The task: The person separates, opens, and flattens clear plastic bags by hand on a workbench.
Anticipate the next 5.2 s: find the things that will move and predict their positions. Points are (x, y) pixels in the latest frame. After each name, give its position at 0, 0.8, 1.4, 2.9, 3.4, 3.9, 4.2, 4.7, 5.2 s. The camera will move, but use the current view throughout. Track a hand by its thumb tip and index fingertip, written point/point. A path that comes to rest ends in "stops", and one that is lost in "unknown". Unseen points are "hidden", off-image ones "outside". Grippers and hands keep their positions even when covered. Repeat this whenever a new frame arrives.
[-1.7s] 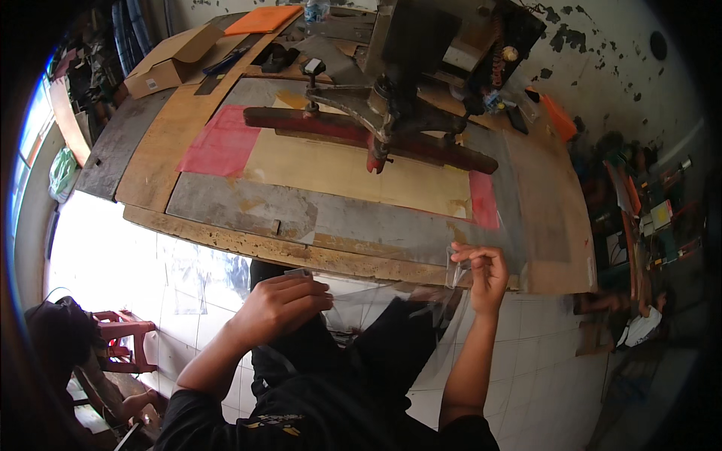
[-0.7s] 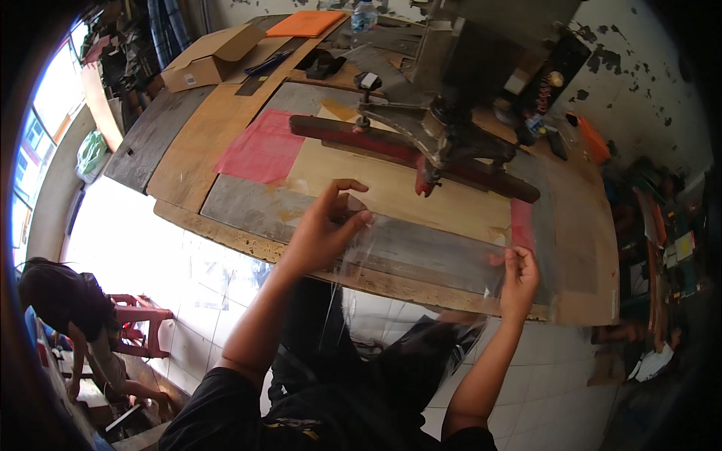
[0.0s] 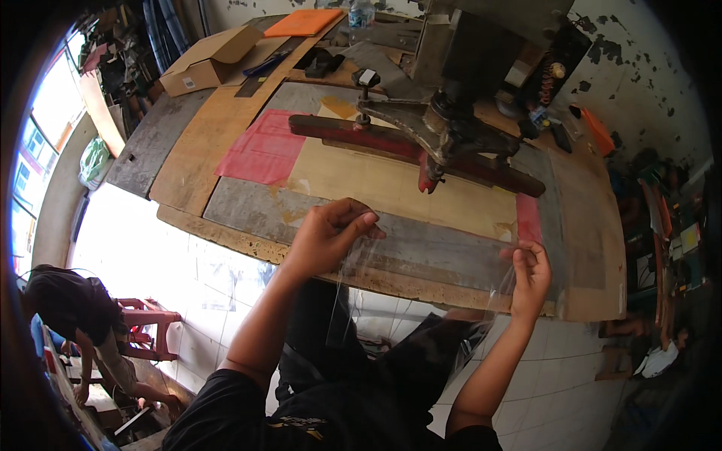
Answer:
left hand: (371, 217)/(371, 221) (383, 227)/(378, 220) (376, 224)/(387, 218) (365, 213)/(380, 209) (361, 212)/(377, 207) (363, 213)/(379, 213) (370, 218)/(381, 218) (364, 210)/(382, 213) (367, 212)/(383, 213)
right hand: (519, 248)/(520, 244) (522, 250)/(530, 243) (515, 258)/(525, 240) (522, 292)/(529, 289) (522, 299)/(532, 297) (529, 281)/(533, 282) (527, 273)/(529, 274) (518, 277)/(527, 275) (522, 271)/(528, 273)

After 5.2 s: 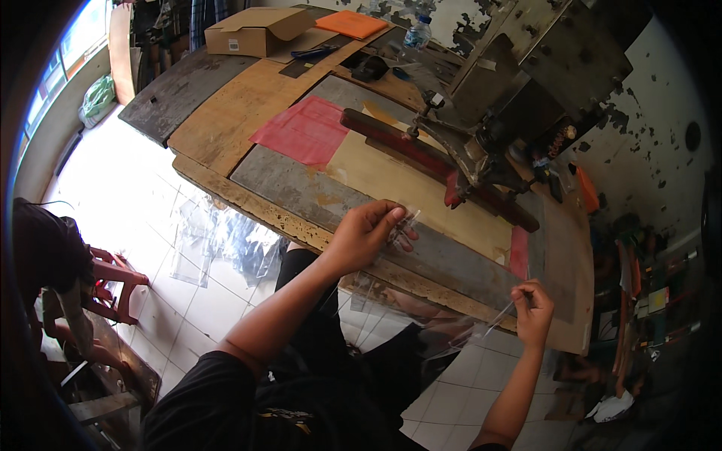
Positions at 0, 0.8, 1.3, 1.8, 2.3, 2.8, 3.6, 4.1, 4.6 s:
left hand: (401, 211)/(410, 216) (402, 213)/(407, 223) (400, 212)/(406, 220) (393, 208)/(400, 218) (388, 204)/(394, 217) (387, 205)/(393, 218) stops
right hand: (512, 290)/(516, 293) (512, 291)/(515, 294) (507, 297)/(513, 298) (506, 303)/(513, 302) (524, 301)/(524, 303) (528, 299)/(526, 298) (530, 298)/(537, 286) (529, 296)/(539, 283) (526, 293)/(536, 280)

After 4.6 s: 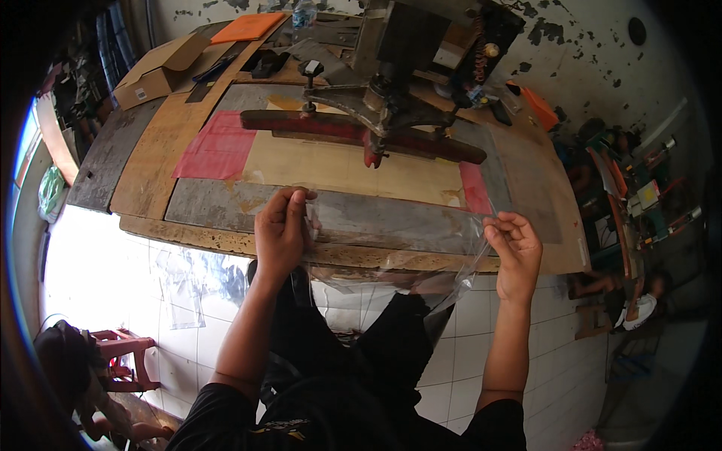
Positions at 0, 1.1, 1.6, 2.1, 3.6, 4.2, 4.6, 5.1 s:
clear plastic bag: (389, 259) (387, 265) (382, 289) (377, 281) (367, 224) (367, 218) (367, 216) (364, 222)
left hand: (299, 190)/(312, 198) (307, 196)/(314, 200) (306, 269)/(302, 263) (281, 233)/(285, 235) (296, 165)/(299, 156) stops
right hand: (490, 230)/(497, 213) (476, 227)/(474, 226) (460, 269)/(463, 265) (472, 242)/(472, 239) (438, 180)/(434, 172) (442, 179)/(437, 171) stops

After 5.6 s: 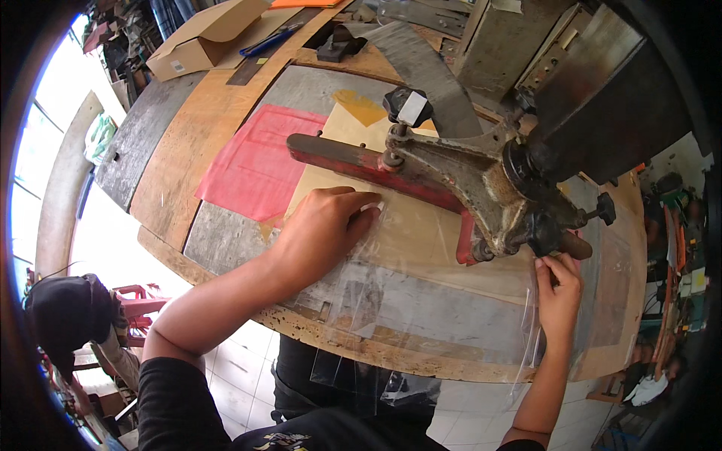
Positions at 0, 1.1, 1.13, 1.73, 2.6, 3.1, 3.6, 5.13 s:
clear plastic bag: (433, 307) (433, 307) (435, 308) (434, 307) (432, 321) (431, 322) (431, 322) (432, 300)
left hand: (370, 213)/(376, 199) (373, 216)/(379, 202) (373, 217)/(378, 203) (363, 224)/(368, 208) (328, 285)/(331, 274) stops
right hand: (540, 261)/(542, 257) (540, 261)/(540, 250) (541, 261)/(540, 250) (543, 278)/(541, 264) (543, 320)/(543, 309) stops

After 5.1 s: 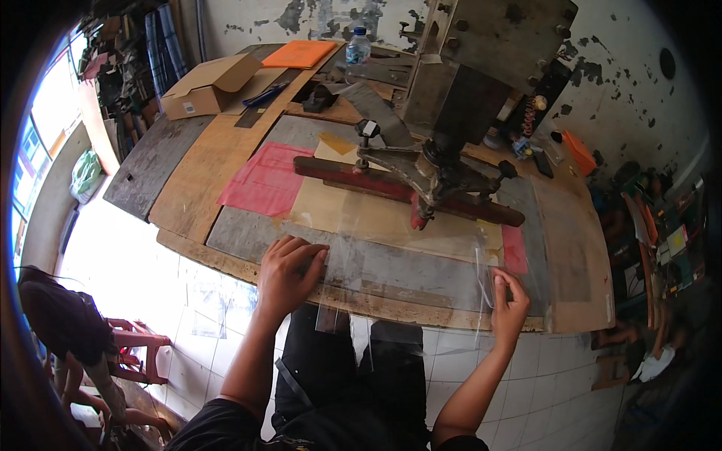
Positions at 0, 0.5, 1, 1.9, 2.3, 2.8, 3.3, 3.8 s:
clear plastic bag: (404, 280) (404, 280) (404, 280) (407, 276) (406, 275) (415, 289) (420, 293) (412, 296)

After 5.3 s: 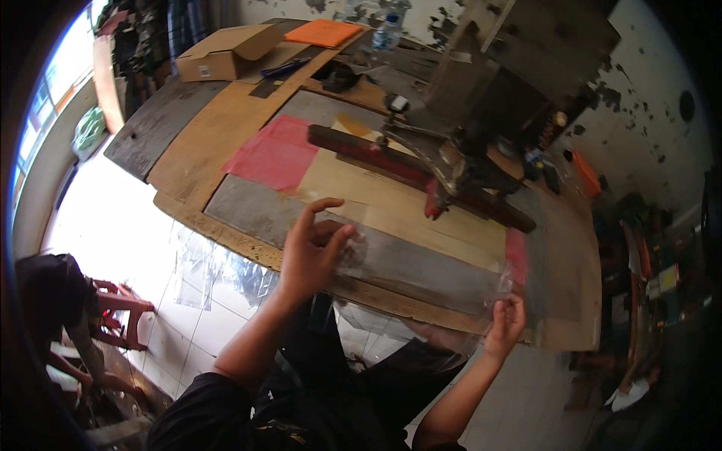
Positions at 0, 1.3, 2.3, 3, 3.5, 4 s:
clear plastic bag: (417, 284) (407, 295) (412, 302) (413, 302) (411, 301) (417, 295)
left hand: (352, 230)/(342, 206) (346, 229)/(351, 220) (367, 248)/(361, 249) (365, 249)/(364, 246) (363, 241)/(357, 254) (359, 251)/(355, 224)

